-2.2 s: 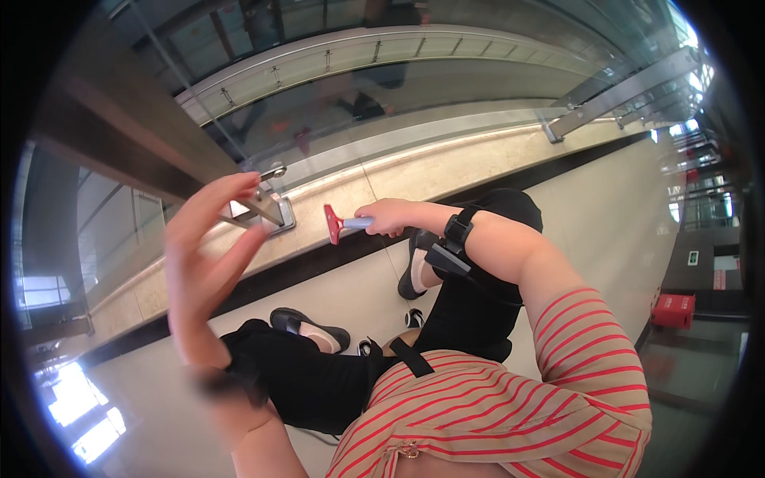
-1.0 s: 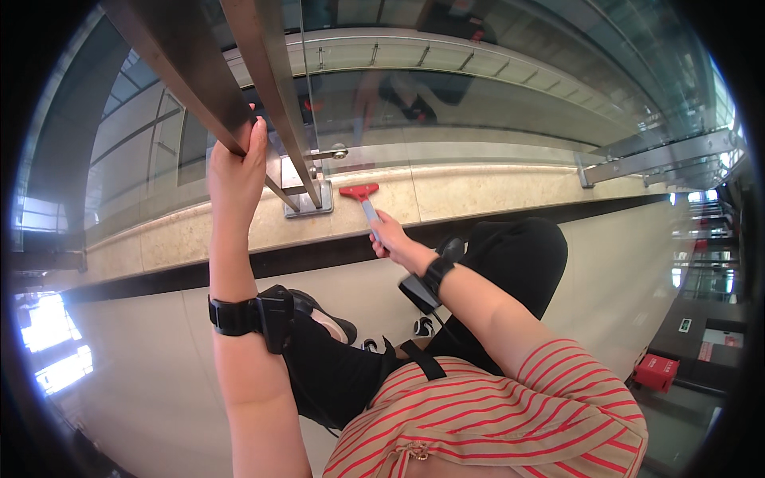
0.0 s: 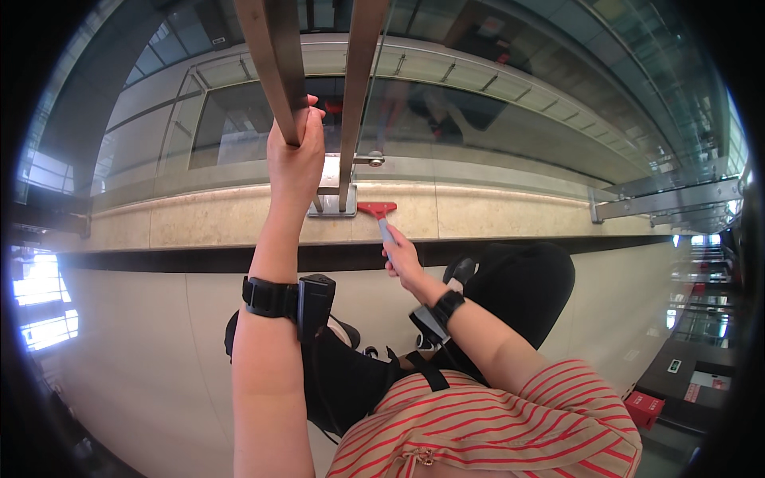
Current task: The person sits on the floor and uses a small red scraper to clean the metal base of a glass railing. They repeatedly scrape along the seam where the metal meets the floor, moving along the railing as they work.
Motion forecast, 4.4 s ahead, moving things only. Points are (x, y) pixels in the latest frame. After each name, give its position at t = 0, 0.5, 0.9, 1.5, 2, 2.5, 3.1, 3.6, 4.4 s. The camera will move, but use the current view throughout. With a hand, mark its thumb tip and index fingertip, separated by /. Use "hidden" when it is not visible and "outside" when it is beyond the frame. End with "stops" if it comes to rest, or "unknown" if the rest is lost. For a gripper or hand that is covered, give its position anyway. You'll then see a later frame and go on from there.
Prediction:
red scraper with gray handle: (381, 220) (388, 211) (386, 226) (389, 239) (391, 253) (393, 252) (393, 254) (402, 247) (397, 252)
left hand: (314, 112)/(314, 102) (314, 113)/(316, 105) (316, 112)/(316, 105) (317, 113)/(318, 109) (321, 112)/(317, 106) (333, 217)/(322, 199) (326, 239)/(318, 225) (327, 245)/(320, 239) (344, 243)/(338, 235)
right hand: (387, 246)/(388, 226) (391, 238)/(394, 220) (390, 250)/(392, 232) (394, 267)/(397, 247) (399, 281)/(400, 262) (401, 276)/(400, 256) (400, 277)/(399, 257) (405, 270)/(406, 252) (400, 276)/(402, 257)

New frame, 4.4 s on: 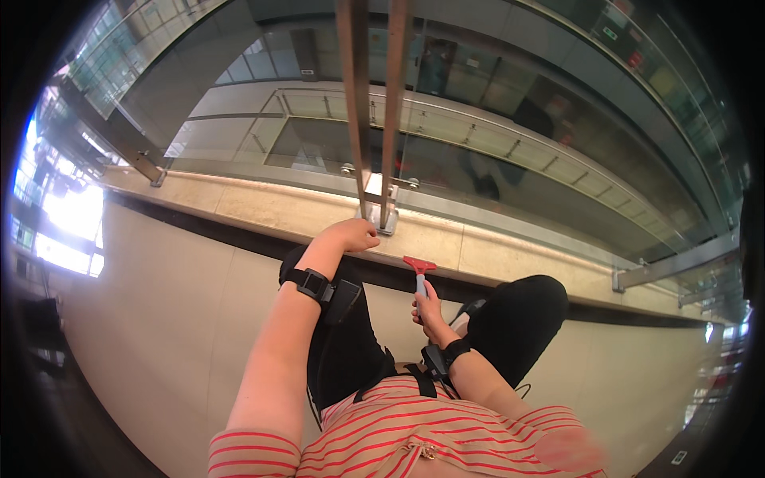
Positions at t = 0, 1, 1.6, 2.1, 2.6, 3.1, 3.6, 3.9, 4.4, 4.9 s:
red scraper with gray handle: (420, 275) (424, 273) (425, 272) (421, 272) (419, 262) (420, 229) (420, 228) (420, 240) (424, 248) (433, 247)
left hand: (375, 242)/(373, 239) (407, 261)/(400, 255) (407, 260)/(401, 256) (403, 270)/(398, 263) (402, 291)/(399, 284) (408, 301)/(405, 292) (401, 299)/(398, 292) (401, 286)/(395, 277) (382, 159)/(356, 175) (373, 128)/(373, 128)
right hand: (417, 295)/(423, 282) (420, 292)/(428, 280) (422, 291)/(428, 278) (420, 289)/(424, 277) (421, 282)/(423, 271) (424, 241)/(426, 234) (424, 242)/(426, 234) (424, 253)/(426, 246) (423, 267)/(430, 258) (433, 265)/(439, 256)

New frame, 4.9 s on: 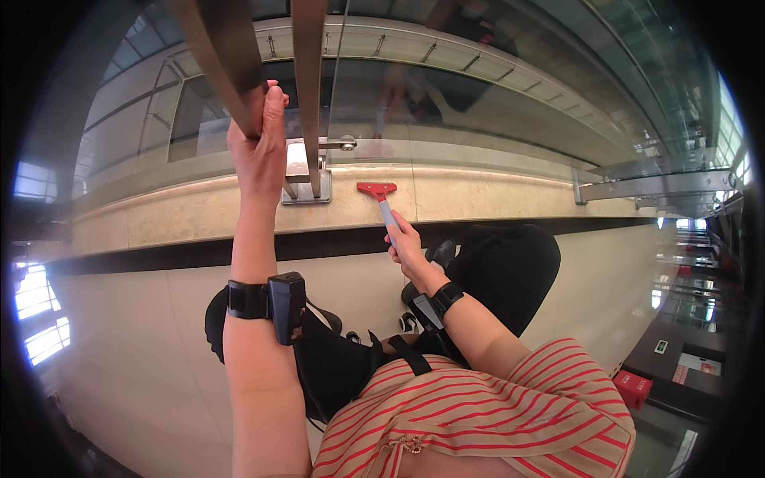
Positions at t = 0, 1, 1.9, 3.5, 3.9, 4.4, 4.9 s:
red scraper with gray handle: (382, 201) (380, 218) (364, 214) (368, 227) (361, 189) (352, 237) (346, 236)
left hand: (278, 91)/(277, 89) (295, 95)/(287, 95) (281, 93)/(285, 95) (277, 90)/(282, 92) stops
right hand: (388, 223)/(391, 208) (391, 241)/(391, 227) (374, 237)/(374, 223) (379, 251)/(379, 235) (367, 210)/(368, 197) (367, 266)/(366, 249) (357, 260)/(356, 243)

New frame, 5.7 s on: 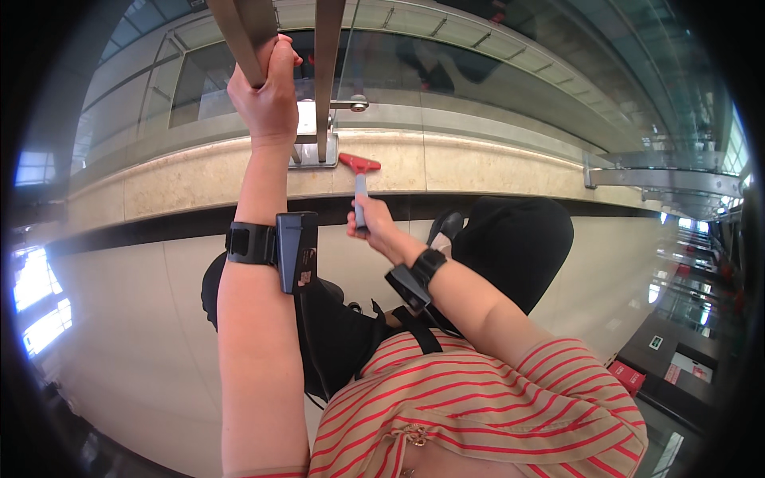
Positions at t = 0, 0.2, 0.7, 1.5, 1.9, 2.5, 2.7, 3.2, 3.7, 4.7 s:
red scraper with gray handle: (360, 174) (357, 170) (353, 153) (408, 157) (394, 165) (397, 203) (396, 213) (394, 227) (397, 229) (402, 229)
left hand: (285, 44)/(290, 39) (283, 42)/(289, 41) (280, 45)/(288, 45) (276, 51)/(288, 48) (279, 48)/(287, 48) (288, 46)/(291, 45) (294, 48)/(293, 49) (295, 50)/(289, 42) (285, 53)/(279, 44) (278, 52)/(270, 42)
right hand: (358, 197)/(353, 206) (353, 188)/(344, 200) (338, 155)/(320, 169) (390, 154)/(382, 165) (380, 169)/(380, 185) (396, 214)/(388, 231) (398, 220)/(394, 238) (393, 234)/(394, 249) stops

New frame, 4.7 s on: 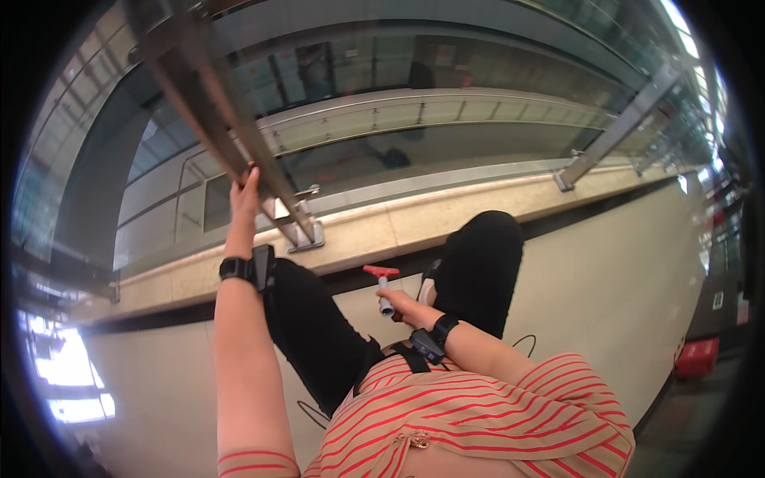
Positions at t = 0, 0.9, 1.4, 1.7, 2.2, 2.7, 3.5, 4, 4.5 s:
red scraper with gray handle: (382, 280) (372, 248) (377, 229) (372, 232) (374, 232) (369, 228) (374, 231) (368, 241) (378, 228)
left hand: (254, 168)/(251, 163) (246, 177)/(248, 170) (249, 182)/(252, 176) stops
right hand: (377, 291)/(382, 301) (365, 257)/(366, 268) (363, 230)/(356, 241) (362, 231)/(356, 241) (363, 231)/(359, 241) (357, 228)/(353, 238) (369, 240)/(369, 251) (357, 240)/(351, 251) (372, 225)/(363, 234)

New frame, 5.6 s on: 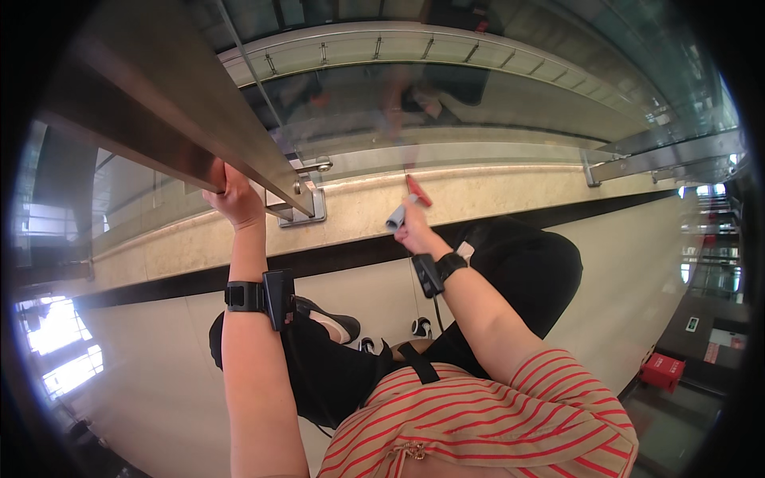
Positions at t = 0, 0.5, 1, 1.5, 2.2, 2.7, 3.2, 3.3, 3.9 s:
red scraper with gray handle: (412, 198) (393, 224) (423, 227) (420, 230) (421, 229) (431, 193) (427, 194) (423, 204) (434, 250)
left hand: (226, 158)/(229, 149) (228, 151)/(228, 142) (234, 148)/(234, 140) (234, 145)/(232, 137) (235, 176)/(187, 170) (314, 193)/(316, 172) (385, 253)/(394, 244) (387, 262)/(393, 255) (445, 252)/(438, 241)
right hand: (404, 198)/(403, 212) (389, 235)/(385, 249) (419, 233)/(409, 245) (415, 236)/(408, 246) (414, 233)/(409, 246) (428, 202)/(425, 216) (428, 198)/(426, 217) (425, 212)/(425, 230) (432, 246)/(433, 263)

